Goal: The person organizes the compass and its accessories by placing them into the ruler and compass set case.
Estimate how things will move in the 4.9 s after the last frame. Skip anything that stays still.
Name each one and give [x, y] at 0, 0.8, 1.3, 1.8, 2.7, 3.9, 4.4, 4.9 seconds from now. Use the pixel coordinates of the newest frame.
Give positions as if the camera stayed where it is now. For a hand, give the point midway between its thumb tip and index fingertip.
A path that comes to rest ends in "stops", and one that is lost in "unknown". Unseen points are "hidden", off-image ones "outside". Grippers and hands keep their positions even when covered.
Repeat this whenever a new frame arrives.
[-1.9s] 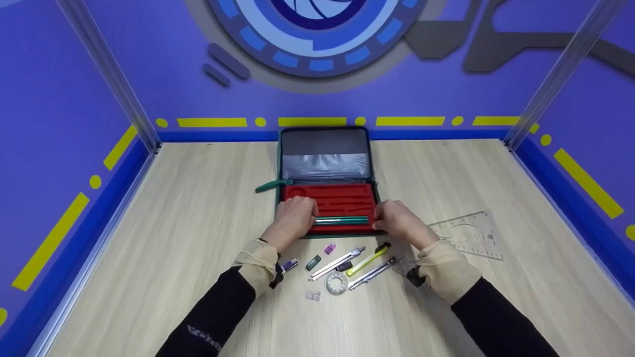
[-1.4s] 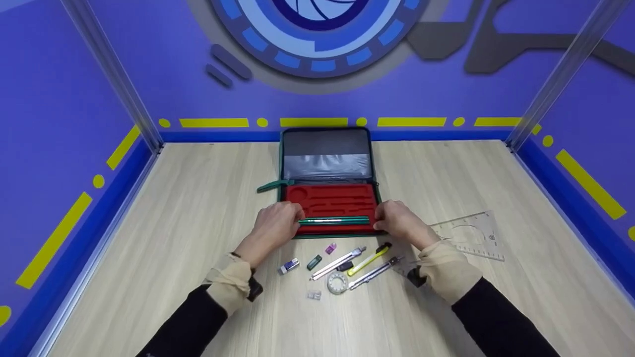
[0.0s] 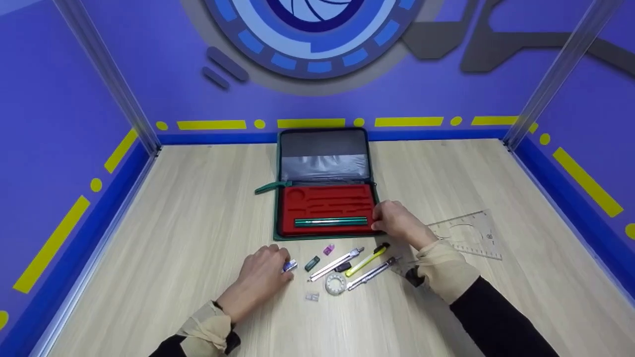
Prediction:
blue and white eraser: [289, 266] [287, 266] [286, 227] [293, 208] [299, 209] stops
left hand: [291, 271] [285, 270] [288, 235] [295, 213] [299, 214] [302, 215] [334, 247] [343, 285]

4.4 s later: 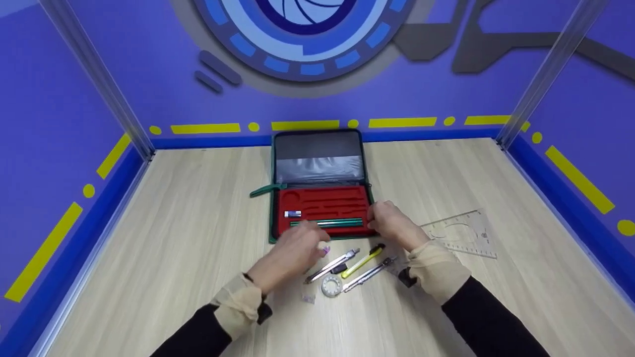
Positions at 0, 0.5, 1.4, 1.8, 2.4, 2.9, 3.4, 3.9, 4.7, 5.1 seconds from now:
clear tape roll: [331, 287] [331, 287] [336, 285] [333, 281] [287, 210] [287, 195] [291, 196] stops
left hand: [329, 249] [339, 287] [337, 284] [334, 280] [295, 214] [293, 195] [298, 198] [296, 199] stops

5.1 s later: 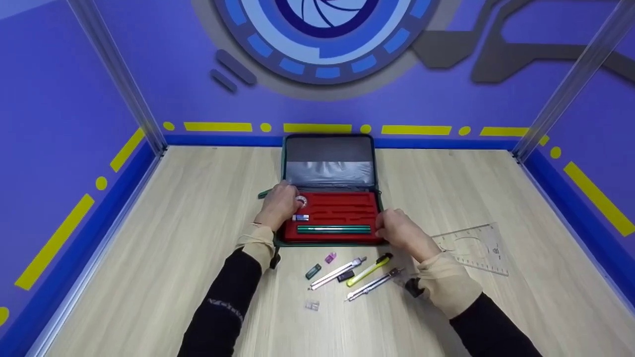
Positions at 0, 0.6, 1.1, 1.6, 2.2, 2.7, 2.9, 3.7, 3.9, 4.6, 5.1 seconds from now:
silver compass: [337, 273] [337, 273] [337, 273] [337, 273] [337, 273] [343, 272] [344, 271] [348, 271] [348, 272] [342, 223] [342, 210]
left hand: [302, 205] [300, 203] [307, 216] [319, 241] [337, 270] [342, 270] [341, 273] [340, 274] [338, 274] [335, 230] [336, 214]

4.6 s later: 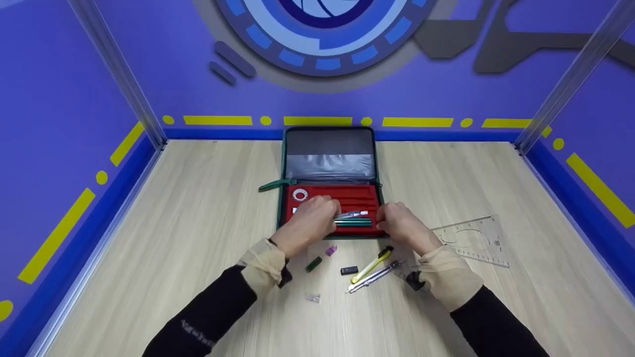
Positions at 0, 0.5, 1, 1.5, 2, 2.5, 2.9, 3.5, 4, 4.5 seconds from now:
left hand: [336, 223] [336, 207] [344, 206] [347, 207] [345, 204] [341, 204] [330, 197] [345, 226] [370, 277] [371, 282]

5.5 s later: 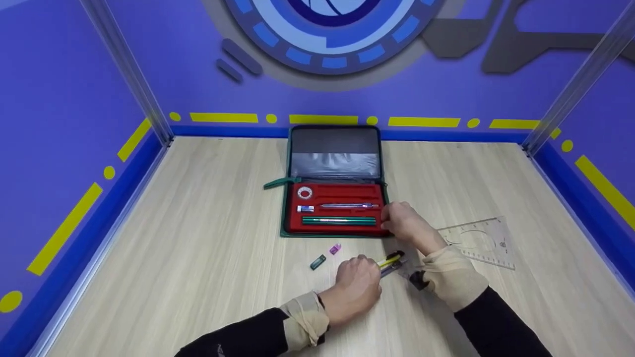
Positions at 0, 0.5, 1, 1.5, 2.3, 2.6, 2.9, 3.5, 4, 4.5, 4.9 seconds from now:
silver compass: [385, 272] [382, 272] [373, 265] [343, 199] [336, 189] [339, 192] [346, 196] stops
left hand: [374, 282] [372, 282] [361, 273] [329, 213] [325, 198] [329, 199] [336, 196] [343, 196] [336, 197] [329, 197] [324, 206]

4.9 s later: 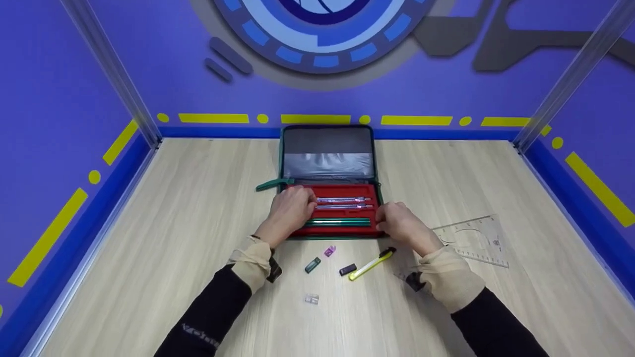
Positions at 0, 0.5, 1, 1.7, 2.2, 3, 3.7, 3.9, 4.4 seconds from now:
yellow utility knife: [372, 264] [372, 264] [372, 264] [382, 260] [380, 263] [315, 209] [330, 191] [338, 189] [351, 188]
left hand: [318, 208] [348, 241] [370, 265] [373, 260] [372, 263] [313, 215] [330, 194] [337, 193] [345, 188]

